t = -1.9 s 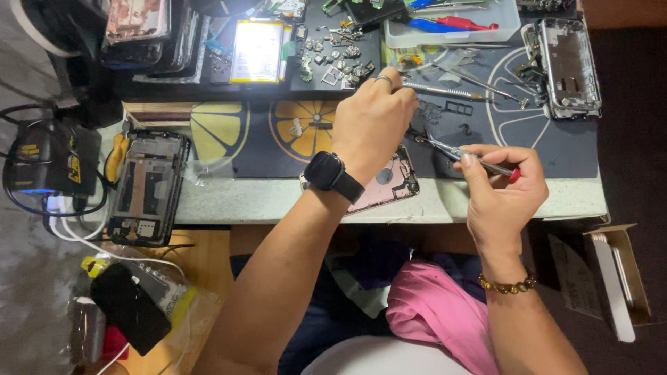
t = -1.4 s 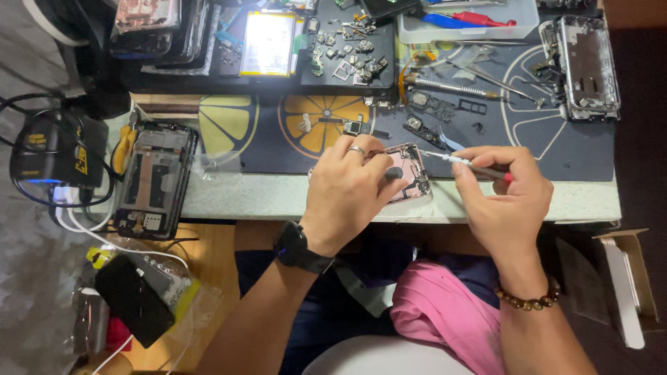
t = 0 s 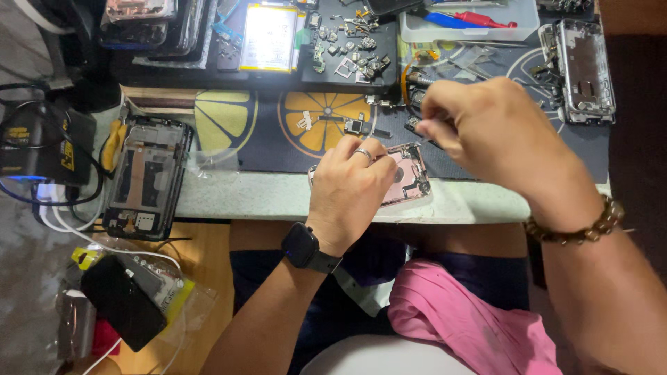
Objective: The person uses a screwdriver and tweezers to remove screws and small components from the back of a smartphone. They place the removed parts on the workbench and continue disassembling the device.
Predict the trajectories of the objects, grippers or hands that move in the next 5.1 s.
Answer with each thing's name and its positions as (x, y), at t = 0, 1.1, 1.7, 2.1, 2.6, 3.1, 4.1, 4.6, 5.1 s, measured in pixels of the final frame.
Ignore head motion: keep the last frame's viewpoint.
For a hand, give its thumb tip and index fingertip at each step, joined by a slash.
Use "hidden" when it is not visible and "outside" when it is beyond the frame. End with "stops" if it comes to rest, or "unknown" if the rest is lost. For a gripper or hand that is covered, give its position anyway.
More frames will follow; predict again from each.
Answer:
silver precision screwdriver with red cap: hidden (438, 131) (466, 134) (486, 158) (502, 166) (473, 164) (465, 171) (461, 185) (462, 186)
left hand: (395, 173)/(386, 172) (392, 172)/(387, 168) (394, 169)/(384, 168) (422, 165)/(419, 160) (427, 121)/(421, 120) (396, 174)/(389, 167) (393, 171)/(388, 169) (393, 171)/(386, 172) (403, 177)/(389, 170)
right hand: (421, 128)/(434, 115) (428, 146)/(422, 126) (456, 143)/(461, 129) (480, 161)/(496, 152) (492, 167)/(515, 160) (458, 162)/(475, 156) (454, 168)/(470, 166) (457, 183)/(465, 179) (458, 185)/(463, 181)

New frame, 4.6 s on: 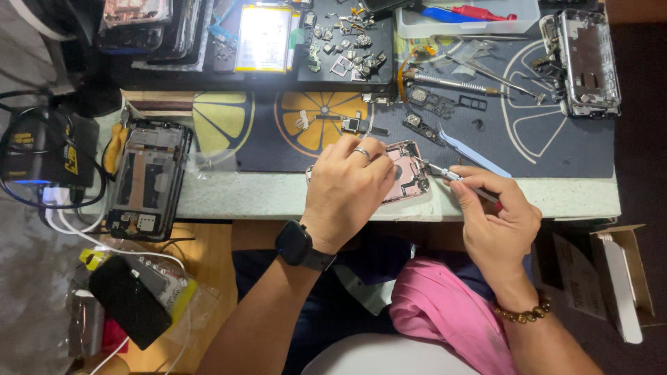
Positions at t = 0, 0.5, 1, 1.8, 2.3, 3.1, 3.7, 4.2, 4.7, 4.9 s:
silver precision screwdriver with red cap: (462, 182) (462, 184) (464, 182) (488, 177) (488, 186) (488, 195) (480, 195) (466, 186) hidden hidden
pink smartphone back housing: (372, 177) (373, 178) (372, 179) (379, 188) (381, 187) (381, 186) stops
left hand: (392, 169)/(385, 171) (402, 175)/(387, 169) (395, 211)/(389, 166) (393, 218)/(394, 178) (395, 216)/(397, 178) (397, 216)/(396, 176) (395, 217)/(391, 176) stops
right hand: (457, 180)/(466, 177) (459, 183)/(464, 178) (461, 183)/(472, 182) (489, 175)/(501, 168) (482, 183)/(499, 180) (482, 191)/(499, 194) (472, 189)/(487, 193) (459, 185)/(469, 181) (425, 153)/(451, 145) (419, 150)/(422, 145)

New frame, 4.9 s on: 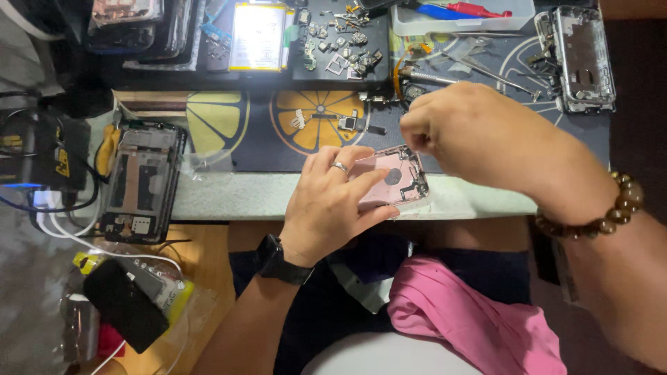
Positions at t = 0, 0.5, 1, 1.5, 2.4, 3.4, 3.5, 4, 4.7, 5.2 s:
silver precision screwdriver with red cap: hidden hidden hidden hidden (445, 135) (477, 129) (477, 129) (484, 125) (432, 122) (482, 114)
left hand: (390, 211)/(387, 174) (392, 211)/(384, 173) (391, 211)/(384, 175) (390, 213)/(385, 176) (398, 176)/(394, 166) (402, 153)/(402, 145) (407, 153)/(406, 141) (402, 146)/(395, 141) (393, 131)/(389, 129) (404, 143)/(403, 132)
right hand: (416, 146)/(418, 141) (417, 151)/(418, 133) (418, 149)/(414, 131) (416, 135)/(435, 113) (433, 143)/(438, 115) (456, 133)/(478, 107) (455, 134)/(477, 109) (466, 128)/(488, 102) (419, 128)/(426, 102) (458, 118)/(457, 116)

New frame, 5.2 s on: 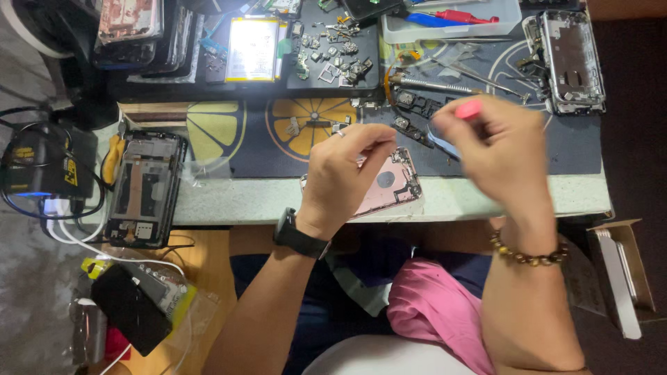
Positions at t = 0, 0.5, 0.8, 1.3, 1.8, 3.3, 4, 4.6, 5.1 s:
silver precision screwdriver with red cap: (468, 117) (594, 78) (500, 107) (413, 155) (417, 153) (478, 160) stops
light blue tweezers: (448, 148) (448, 148) (448, 148) hidden hidden (456, 156) (446, 147) (457, 145) (462, 145)
left hand: (391, 146)/(389, 135) (365, 166)/(358, 162) (359, 155)/(362, 147) (361, 168)/(360, 159) (369, 176)/(361, 161) (376, 180)/(361, 160) stops
right hand: (444, 121)/(444, 119) (572, 80)/(577, 74) (478, 111)/(485, 104) (397, 162)/(404, 145) (407, 139)/(408, 137) (476, 162)/(477, 156) (451, 154)/(454, 144) (468, 142)/(468, 143) (470, 148)/(468, 134)

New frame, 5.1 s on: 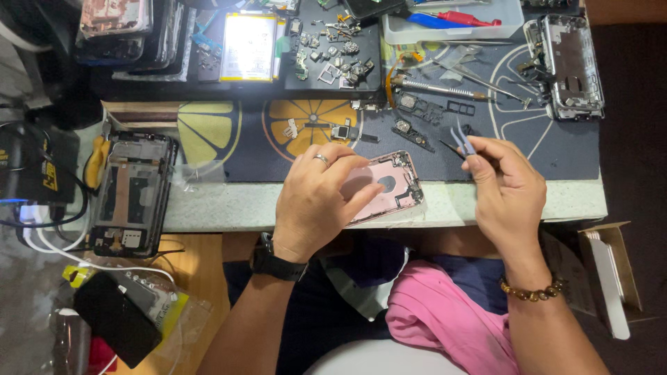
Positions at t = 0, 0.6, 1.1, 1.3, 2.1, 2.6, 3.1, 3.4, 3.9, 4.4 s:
light blue tweezers: (471, 154) (440, 194) (441, 216) (437, 213) (426, 218) (420, 218) (407, 225) (399, 220) (393, 215) (438, 191)
left hand: (378, 188)/(363, 165) (388, 195)/(369, 160) (415, 207)/(412, 198) (411, 204)/(408, 192) (418, 204)/(413, 189) (420, 203)/(413, 192) (406, 200)/(399, 192) (389, 200)/(384, 195) (371, 189)/(370, 182) (367, 172)/(360, 157)
right hand: (472, 154)/(469, 140) (435, 193)/(440, 188) (433, 206)/(435, 201) (432, 209)/(436, 205) (428, 211)/(429, 203) (426, 211)/(431, 206) (437, 213)/(440, 211) (455, 144)/(461, 141) (458, 156)/(459, 155) (437, 196)/(436, 177)

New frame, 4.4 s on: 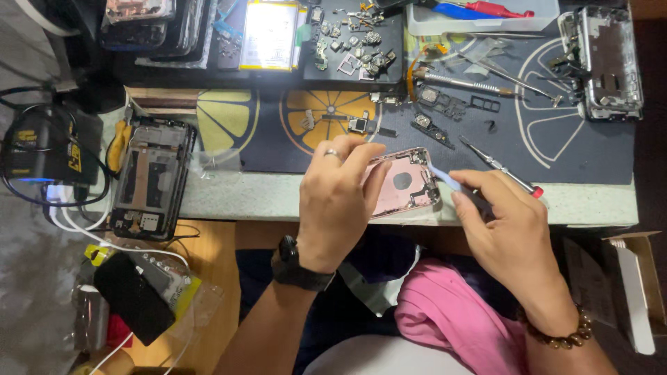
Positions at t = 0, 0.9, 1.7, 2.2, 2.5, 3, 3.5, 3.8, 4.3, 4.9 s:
silver precision screwdriver with red cap: (501, 169) (501, 169) (501, 169) (501, 169) (501, 169) (501, 169) (499, 191) (493, 217) (481, 230) (464, 229)
light blue tweezers: (459, 189) (446, 187) (438, 186) (441, 181) (457, 188) (479, 184) (486, 190) stops
left hand: (385, 166)/(379, 150) (389, 163)/(385, 158) (388, 165)/(384, 160) (387, 165)/(383, 160) (387, 165)/(383, 160) (390, 166)/(386, 161) (431, 183)/(430, 155) (431, 198)/(433, 188) (421, 202)/(421, 202) (412, 185)/(415, 189)
right hand: (457, 194)/(457, 175) (444, 192)/(449, 181) (440, 189)/(440, 176) (447, 182)/(445, 173) (460, 189)/(458, 174) (482, 188)/(484, 180) (498, 184)/(503, 176) (477, 212)/(478, 201) (464, 222)/(462, 212) (450, 224)/(463, 215)

